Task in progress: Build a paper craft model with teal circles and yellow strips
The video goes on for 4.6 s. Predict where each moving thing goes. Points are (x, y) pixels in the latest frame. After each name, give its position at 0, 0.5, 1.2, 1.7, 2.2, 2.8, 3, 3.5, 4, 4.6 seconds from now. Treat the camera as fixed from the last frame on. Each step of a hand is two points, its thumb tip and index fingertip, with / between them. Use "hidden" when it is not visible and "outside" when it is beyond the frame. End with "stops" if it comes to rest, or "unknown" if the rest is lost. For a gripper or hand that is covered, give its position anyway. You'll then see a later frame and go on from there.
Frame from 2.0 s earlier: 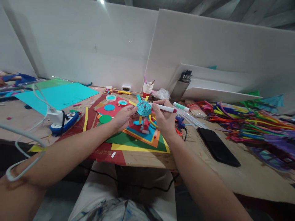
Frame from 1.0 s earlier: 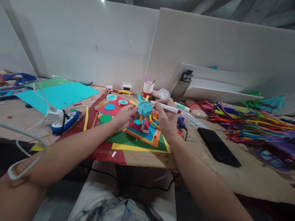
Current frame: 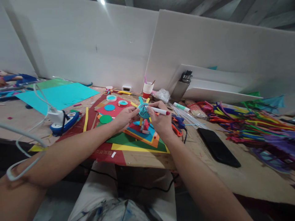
white marker with red end: (158, 110) (161, 109) (159, 110) (157, 111) (156, 112) (155, 112) (156, 112) (165, 109) stops

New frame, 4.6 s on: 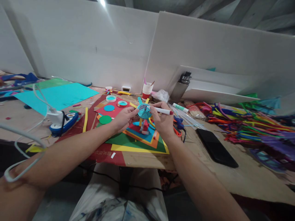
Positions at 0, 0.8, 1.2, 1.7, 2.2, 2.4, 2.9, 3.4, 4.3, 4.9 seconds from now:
teal paper circle model with strips: (144, 112) (143, 110) (143, 110) (143, 111) (144, 110) (144, 110) (140, 106) (129, 101) (134, 103) (137, 101)
white marker with red end: (162, 110) (160, 111) (160, 110) (159, 111) (164, 110) (162, 110) (166, 109) (143, 113) hidden hidden
left hand: (142, 109)/(142, 112) (140, 106)/(139, 110) (142, 108)/(141, 112) (142, 108)/(141, 113) (141, 107)/(140, 112) (142, 107)/(140, 113) (136, 104)/(136, 107) (125, 98)/(123, 101) (131, 98)/(127, 101) (142, 107)/(137, 98)
right hand: (152, 107)/(152, 109) (149, 108)/(151, 110) (149, 108)/(150, 110) (148, 108)/(149, 110) (152, 108)/(153, 111) (152, 108)/(153, 111) (157, 104)/(156, 104) (145, 115)/(140, 107) (138, 101)/(140, 108) (141, 103)/(140, 107)

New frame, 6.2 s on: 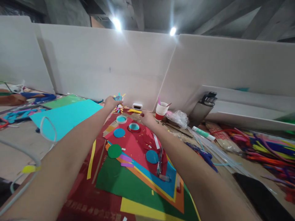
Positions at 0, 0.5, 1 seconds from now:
teal paper circle model with strips: (118, 98) (127, 103) (128, 103)
left hand: (122, 102)/(117, 103) (131, 107)/(125, 105) (132, 108)/(127, 106)

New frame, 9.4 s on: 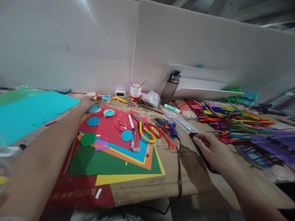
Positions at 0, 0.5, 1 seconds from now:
blue hot glue gun: (169, 126) (172, 123) (132, 89)
left hand: (97, 102)/(96, 102) (95, 105)/(97, 104) (97, 109)/(98, 108)
right hand: (194, 136)/(193, 138) (175, 126)/(176, 128) (133, 99)/(133, 95)

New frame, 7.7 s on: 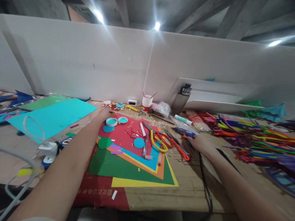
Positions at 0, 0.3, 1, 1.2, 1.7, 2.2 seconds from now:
blue hot glue gun: hidden (188, 133) (182, 135) stops

